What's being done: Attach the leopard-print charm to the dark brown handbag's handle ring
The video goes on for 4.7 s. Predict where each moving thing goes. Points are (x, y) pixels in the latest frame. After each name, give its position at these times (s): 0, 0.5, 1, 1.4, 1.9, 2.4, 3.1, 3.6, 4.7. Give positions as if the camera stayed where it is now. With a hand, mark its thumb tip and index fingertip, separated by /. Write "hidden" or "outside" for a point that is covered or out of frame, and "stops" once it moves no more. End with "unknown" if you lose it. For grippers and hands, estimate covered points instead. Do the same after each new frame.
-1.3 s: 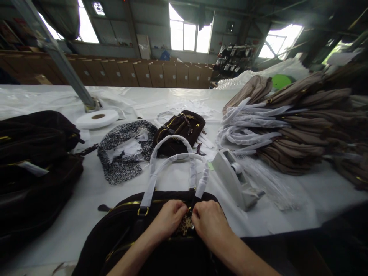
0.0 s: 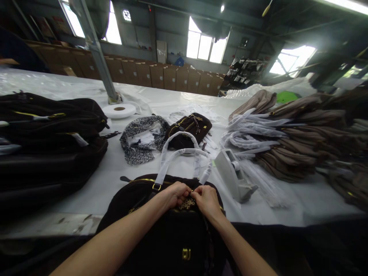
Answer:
dark brown handbag with white-wrapped handles: (166, 226) (166, 226) (166, 226) (166, 226) (166, 226) (166, 226) (166, 226) (166, 226) (176, 189)
left hand: (192, 188)/(191, 193) (186, 178)/(184, 187) (184, 174)/(183, 181) (189, 179)/(187, 179) (188, 185)/(186, 190) (190, 184)/(187, 191) (188, 183)/(186, 189) (188, 179)/(186, 188) (186, 131)/(181, 120)
right hand: (195, 191)/(193, 196) (188, 192)/(185, 193) (196, 188)/(195, 192) (200, 178)/(197, 180) (198, 182)/(197, 187) (191, 184)/(188, 189) (190, 185)/(187, 191) (189, 181)/(185, 188) (202, 144)/(201, 148)

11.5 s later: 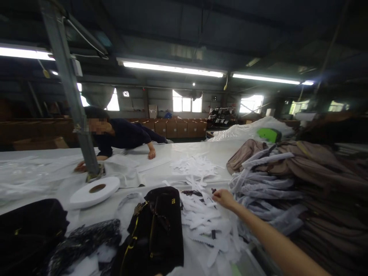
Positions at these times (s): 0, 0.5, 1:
small dark strip: (214, 191) (220, 198) (222, 208)
right hand: (211, 198)/(213, 198) (217, 205)/(219, 207) (226, 217)/(223, 216)

